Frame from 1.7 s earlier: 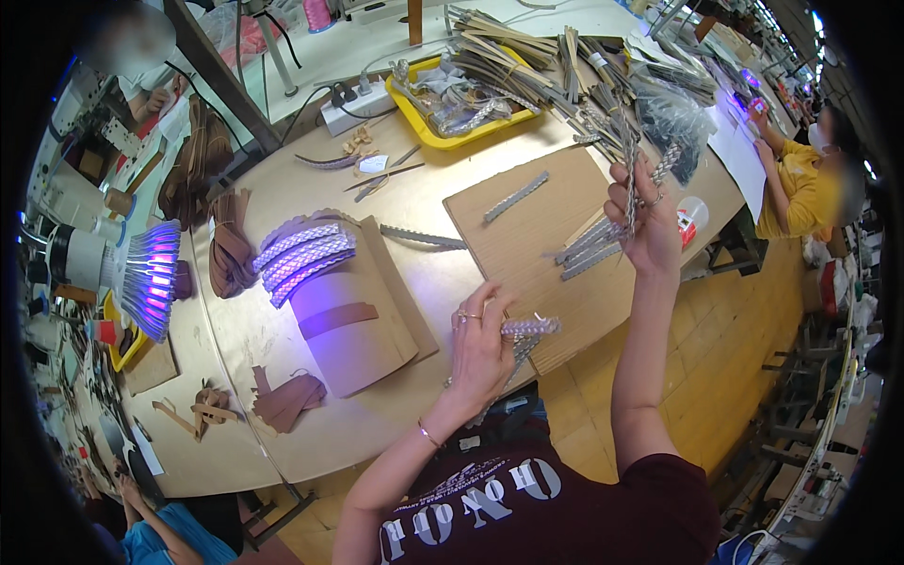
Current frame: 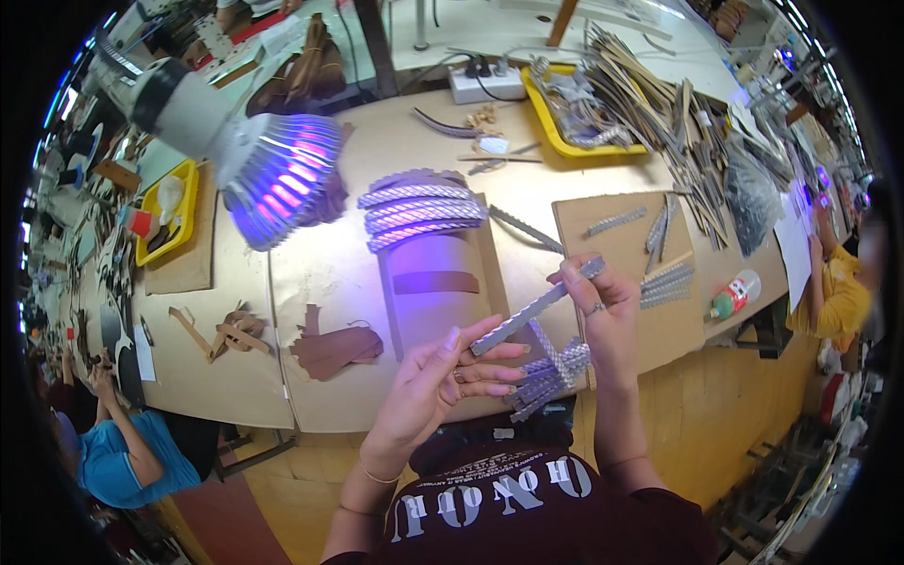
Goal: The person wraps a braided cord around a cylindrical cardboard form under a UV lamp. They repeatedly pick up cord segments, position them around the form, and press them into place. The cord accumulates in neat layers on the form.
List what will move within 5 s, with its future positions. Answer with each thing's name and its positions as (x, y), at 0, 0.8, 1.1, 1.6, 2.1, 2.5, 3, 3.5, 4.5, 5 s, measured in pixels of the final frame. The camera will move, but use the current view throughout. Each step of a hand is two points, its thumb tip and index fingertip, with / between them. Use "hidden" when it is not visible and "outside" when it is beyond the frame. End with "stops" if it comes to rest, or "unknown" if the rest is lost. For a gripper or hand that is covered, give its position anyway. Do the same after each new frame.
silver braided strip: (537, 307) (453, 286) (434, 285) (427, 270) (440, 268) (427, 265) (462, 259) (443, 273) (438, 286) (436, 285)
left hand: (455, 333)/(497, 323) (409, 295)/(401, 255) (405, 291)/(392, 249) (379, 285)/(374, 252) (414, 303)/(401, 263) (417, 292)/(389, 250) (376, 301)/(366, 285) (427, 300)/(413, 281) (410, 299)/(397, 269) (407, 301)/(396, 269)
right hand: (566, 278)/(555, 284) (500, 290)/(507, 249) (459, 293)/(446, 264) (418, 232)/(446, 151) (453, 260)/(439, 213) (441, 280)/(441, 275) (470, 270)/(476, 262) (453, 270)/(450, 237) (444, 290)/(445, 247) (440, 288)/(442, 254)

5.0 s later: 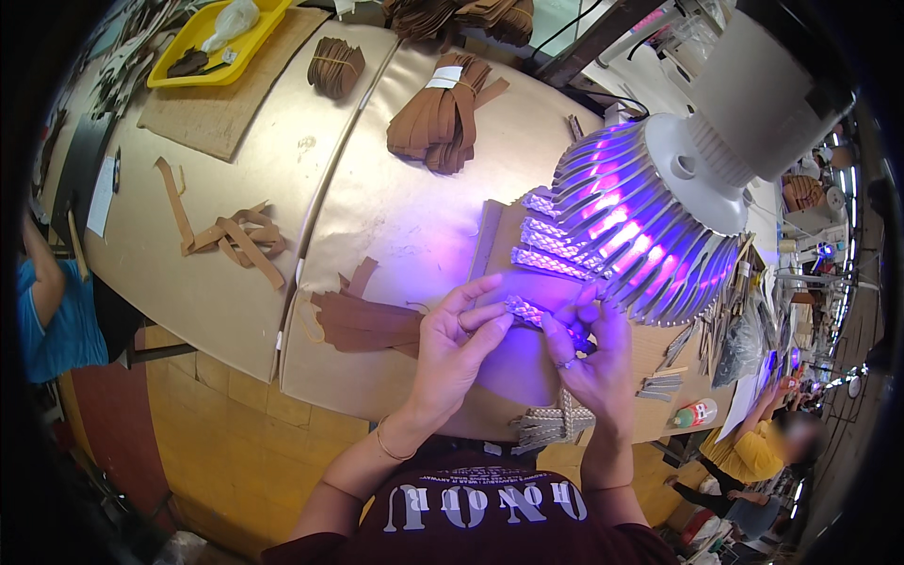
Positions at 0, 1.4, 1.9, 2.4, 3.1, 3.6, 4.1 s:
left hand: (506, 320)/(498, 274) (500, 309)/(483, 258) (498, 310)/(482, 260) (494, 308)/(482, 261) (495, 304)/(487, 277) (500, 332)/(511, 311) (491, 331)/(506, 308)
right hand: (543, 323)/(569, 297) (559, 313)/(557, 313) (537, 317)/(546, 300) (538, 316)/(565, 309) (538, 308)/(560, 292) (564, 324)/(586, 328) (579, 330)/(588, 345)

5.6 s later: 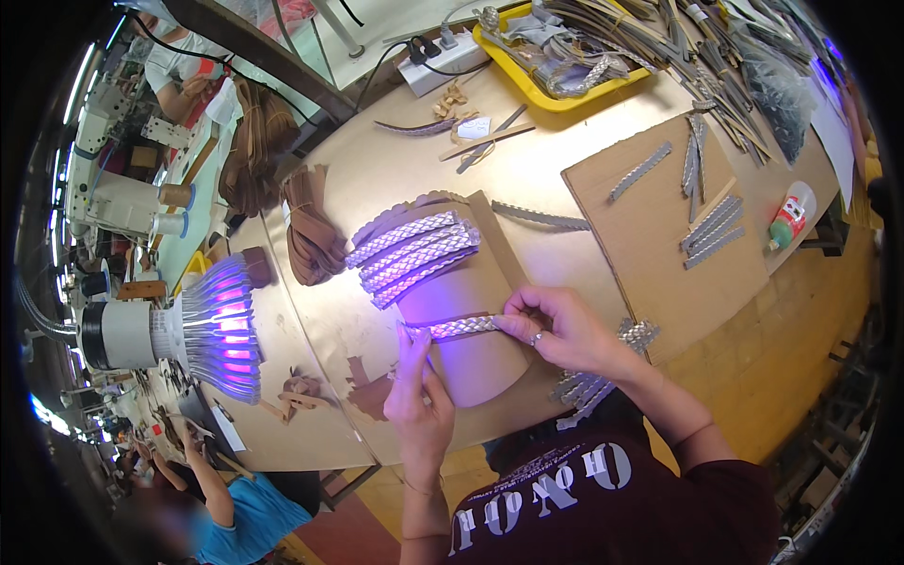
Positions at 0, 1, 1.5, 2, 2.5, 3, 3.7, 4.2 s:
left hand: (423, 365)/(423, 334) (426, 362)/(425, 328) (469, 381)/(450, 350) (515, 386)/(476, 343) (519, 385)/(480, 347) stops
right hand: (500, 323)/(511, 327) (492, 322)/(499, 318) (478, 321)/(488, 322) (478, 327)/(491, 325) (496, 337)/(501, 341) (483, 339)/(494, 345) (488, 338)/(497, 339) (482, 333)/(497, 336)

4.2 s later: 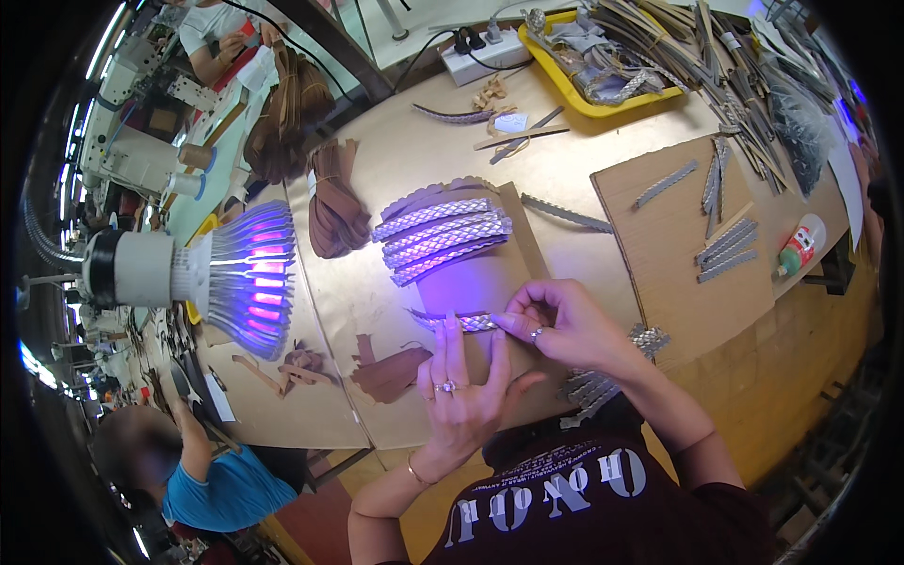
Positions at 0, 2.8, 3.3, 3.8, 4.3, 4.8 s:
silver braided strip: (465, 323) (436, 211) stops
brown backing strip: hidden (364, 400) (437, 301) (472, 301) stops
right hand: (500, 321)/(513, 327) (387, 407)/(387, 398) (495, 296)/(477, 274) (535, 312)/(512, 285) (509, 291)/(517, 265) (513, 294)/(527, 279)

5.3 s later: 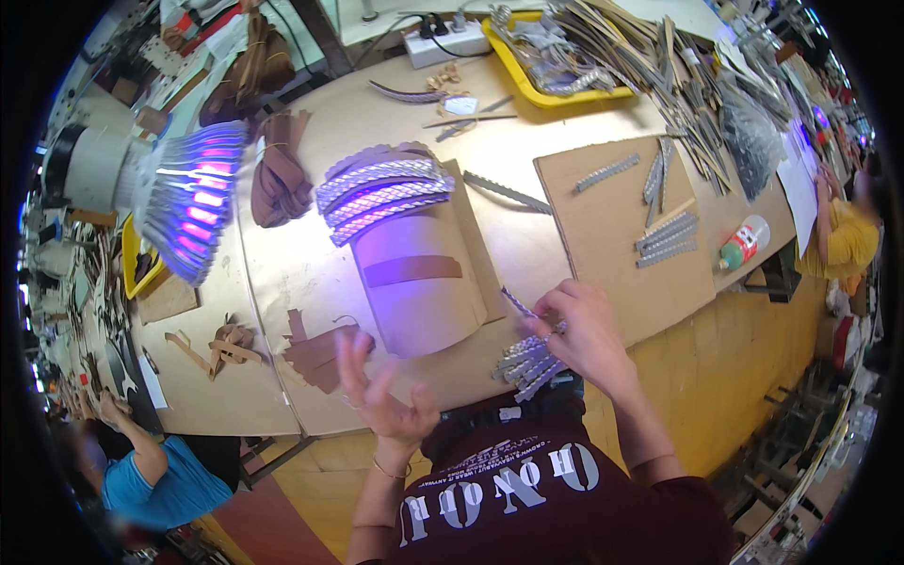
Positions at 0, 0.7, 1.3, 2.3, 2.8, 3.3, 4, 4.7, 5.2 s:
silver braided strip: (528, 314) (365, 286) (364, 263) (380, 246) (398, 208) (389, 286) (395, 276) stops
left hand: (416, 384)/(381, 349) (360, 313)/(346, 281) (335, 290)/(336, 272) (377, 321)/(381, 301) (388, 290)/(368, 264) (402, 292)/(387, 273) (379, 286)/(364, 260) (378, 287)/(363, 259) (369, 293)/(354, 270)
right hand: (534, 320)/(545, 315) (429, 283)/(405, 268) (437, 242)/(437, 212) (408, 220)/(399, 207) (432, 223)/(423, 225) (405, 283)/(405, 271) (412, 279)/(417, 269) (410, 276)/(416, 269) (402, 277)/(414, 267)

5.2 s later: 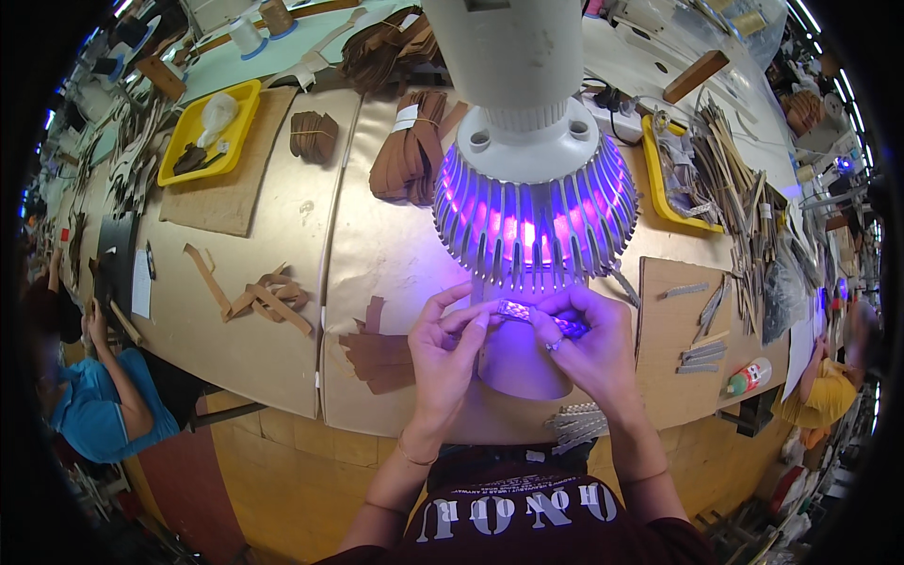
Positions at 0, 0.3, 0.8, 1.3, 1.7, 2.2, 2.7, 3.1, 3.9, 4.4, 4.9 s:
silver braided strip: (537, 316) (544, 317) (548, 318) (540, 310) (532, 306) (543, 310) (532, 310) (520, 311) (505, 319) (514, 314) (567, 211)
brown backing strip: (517, 319) (517, 319) (517, 319) (517, 319) (517, 319) (517, 319) (517, 319) (517, 319) (529, 309) (529, 305) (565, 217)
left hand: (481, 316)/(468, 286) (505, 345)/(512, 319) (497, 352)/(529, 324) (494, 356)/(530, 320) (505, 360)/(535, 318) (509, 357)/(527, 320) (503, 357)/(525, 322) (493, 364)/(525, 324) (489, 372)/(520, 325) (490, 367)/(520, 328) (429, 366)/(425, 354)
right hand: (533, 319)/(541, 312) (531, 317)/(540, 308) (584, 327)/(600, 335) (587, 310)/(587, 322) (563, 304)/(571, 311) (594, 309)/(603, 329) (587, 310)/(598, 335) (575, 310)/(580, 331) (563, 310)/(567, 328) (558, 304)/(563, 320) (631, 222)/(638, 255)

